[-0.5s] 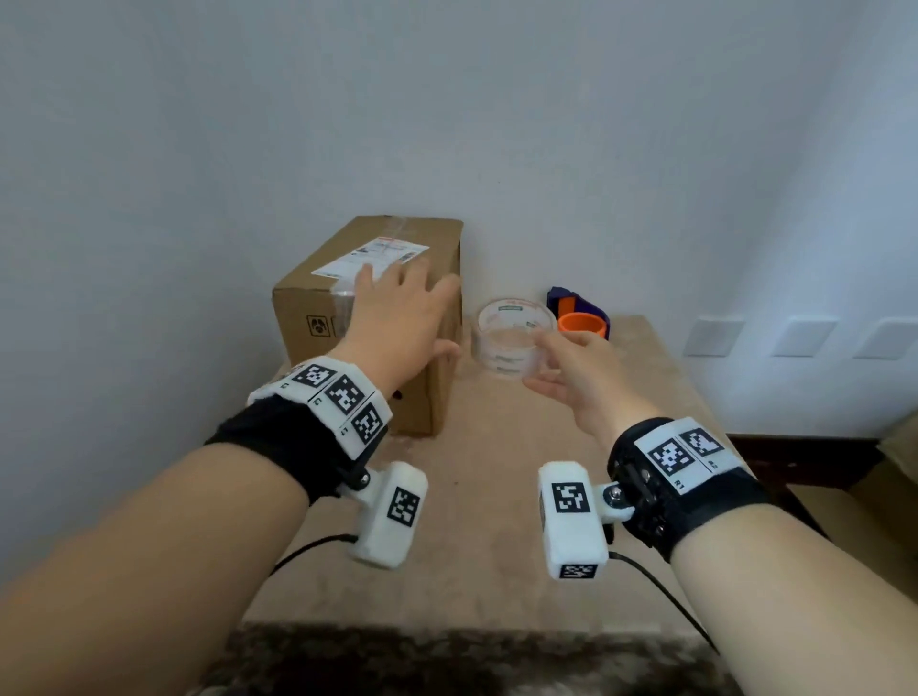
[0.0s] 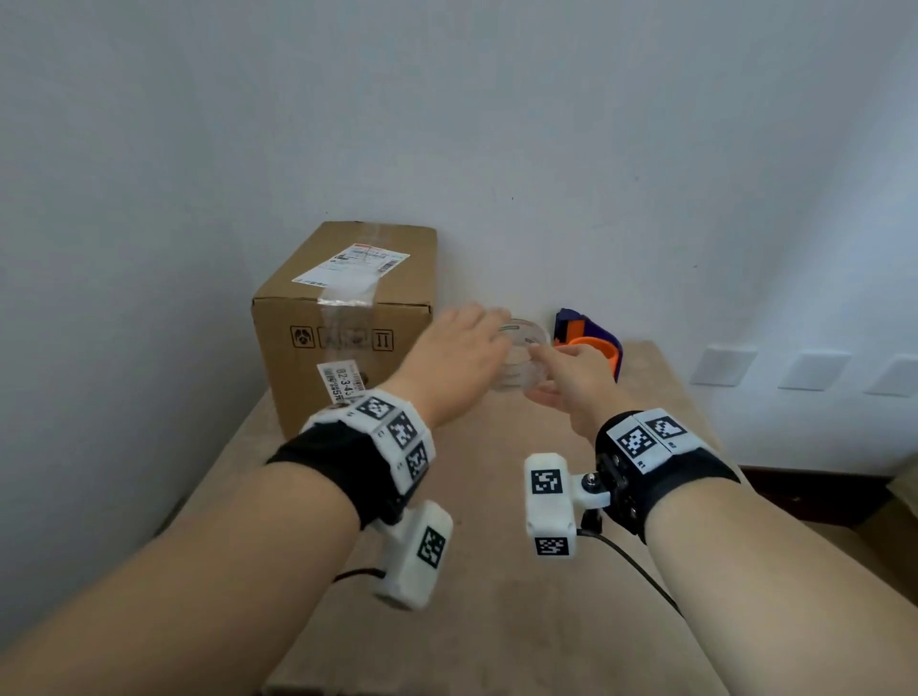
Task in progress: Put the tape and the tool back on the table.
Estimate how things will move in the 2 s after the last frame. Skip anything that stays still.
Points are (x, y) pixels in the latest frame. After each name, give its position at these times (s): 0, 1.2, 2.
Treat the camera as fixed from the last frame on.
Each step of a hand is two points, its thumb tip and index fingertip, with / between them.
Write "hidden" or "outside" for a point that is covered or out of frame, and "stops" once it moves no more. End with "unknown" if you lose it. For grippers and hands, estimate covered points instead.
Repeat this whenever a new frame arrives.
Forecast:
clear tape roll: (519, 352) (482, 352) (479, 353)
small pink cutter: hidden (638, 465) (545, 378)
left hand: (494, 355)/(506, 331) (501, 388)/(497, 375) (482, 394)/(484, 389)
right hand: (529, 348)/(537, 352) (612, 440)/(624, 441) (534, 382)/(550, 392)

